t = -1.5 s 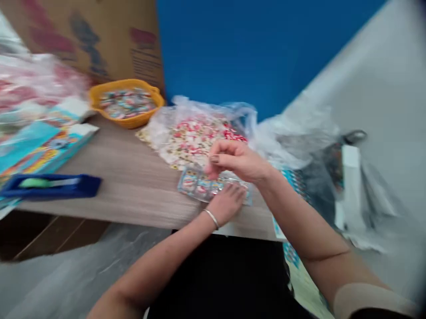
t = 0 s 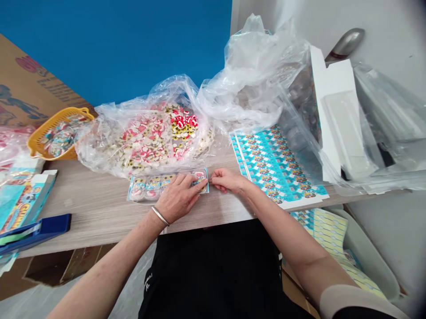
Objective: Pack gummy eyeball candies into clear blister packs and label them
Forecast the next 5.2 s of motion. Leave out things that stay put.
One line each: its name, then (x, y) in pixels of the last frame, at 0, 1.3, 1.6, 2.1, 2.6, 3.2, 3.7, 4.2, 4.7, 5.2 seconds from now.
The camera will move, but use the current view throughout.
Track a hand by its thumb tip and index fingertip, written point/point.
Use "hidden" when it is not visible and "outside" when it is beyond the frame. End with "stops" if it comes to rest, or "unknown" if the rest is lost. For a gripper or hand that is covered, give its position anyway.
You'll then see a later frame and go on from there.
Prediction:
clear blister pack of gummy candies: (168, 185) (159, 190) (193, 186) (198, 172) stops
left hand: (197, 193)/(207, 181) (194, 198)/(199, 191) (224, 191)/(229, 181) (213, 181)/(218, 169) (213, 182)/(218, 169) (211, 181)/(218, 170) (194, 189)/(200, 174) (184, 194)/(191, 185) stops
right hand: (209, 182)/(213, 183) (197, 196)/(190, 171) (227, 186)/(217, 165) (234, 173)/(221, 149) (226, 176)/(221, 169) stops

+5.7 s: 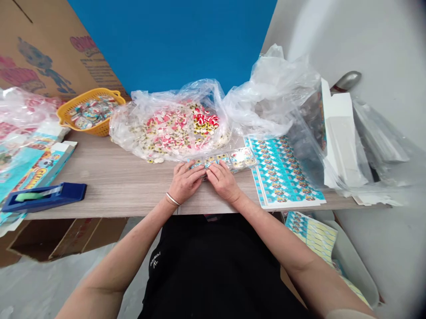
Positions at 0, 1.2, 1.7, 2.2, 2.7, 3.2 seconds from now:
left hand: (200, 177)/(207, 171) (198, 179)/(204, 169) (199, 181)/(203, 169) (204, 176)/(208, 171) (226, 172)/(229, 160) (228, 172)/(229, 160)
right hand: (208, 177)/(204, 174) (209, 179)/(205, 176) (207, 180)/(203, 178) (229, 173)/(224, 170) (243, 169)/(241, 164) (245, 167)/(244, 164)

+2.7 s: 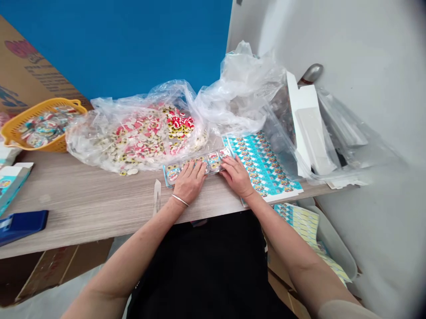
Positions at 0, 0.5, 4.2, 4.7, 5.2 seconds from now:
dark blue tape dispenser: (19, 226) (19, 226) (24, 210) (44, 211) (44, 211)
right hand: (221, 171)/(218, 166) (223, 168)/(222, 165) (23, 214)/(36, 211) (50, 217)/(49, 218) (159, 186)/(167, 188)

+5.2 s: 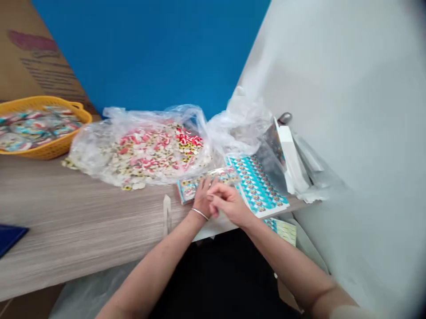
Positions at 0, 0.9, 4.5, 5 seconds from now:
right hand: (201, 199)/(203, 202) (233, 187)/(233, 192) (161, 221)/(166, 223) (199, 201)/(203, 204)

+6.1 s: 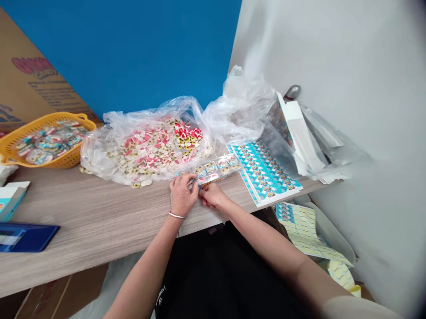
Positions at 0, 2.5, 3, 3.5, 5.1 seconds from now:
clear blister pack of gummy candies: (210, 171) (294, 195) (290, 197) stops
yellow sticker sheet with a few blue labels: (296, 222) (296, 222) (309, 231) (335, 222) (259, 171)
right hand: (197, 194)/(204, 199) (289, 194)/(302, 199) (309, 233)/(306, 222) (362, 232)/(351, 228) (278, 204)/(285, 187)

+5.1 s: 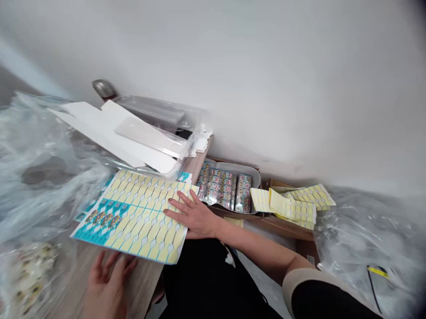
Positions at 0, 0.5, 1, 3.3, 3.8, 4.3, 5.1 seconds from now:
clear blister pack of gummy candies: (203, 180) (203, 180) (203, 180) hidden (229, 186) (244, 190) (245, 185)
yellow sticker sheet with a few blue labels: (136, 215) (150, 214) (135, 211) stops
left hand: (125, 254)/(107, 248) (166, 254)/(161, 230) (153, 234)/(145, 218) (152, 233)/(143, 220) (153, 233)/(144, 218) (153, 233)/(143, 218) (151, 234)/(141, 222)
right hand: (176, 234)/(166, 211) (229, 201)/(228, 193) (255, 192)/(254, 189) unknown

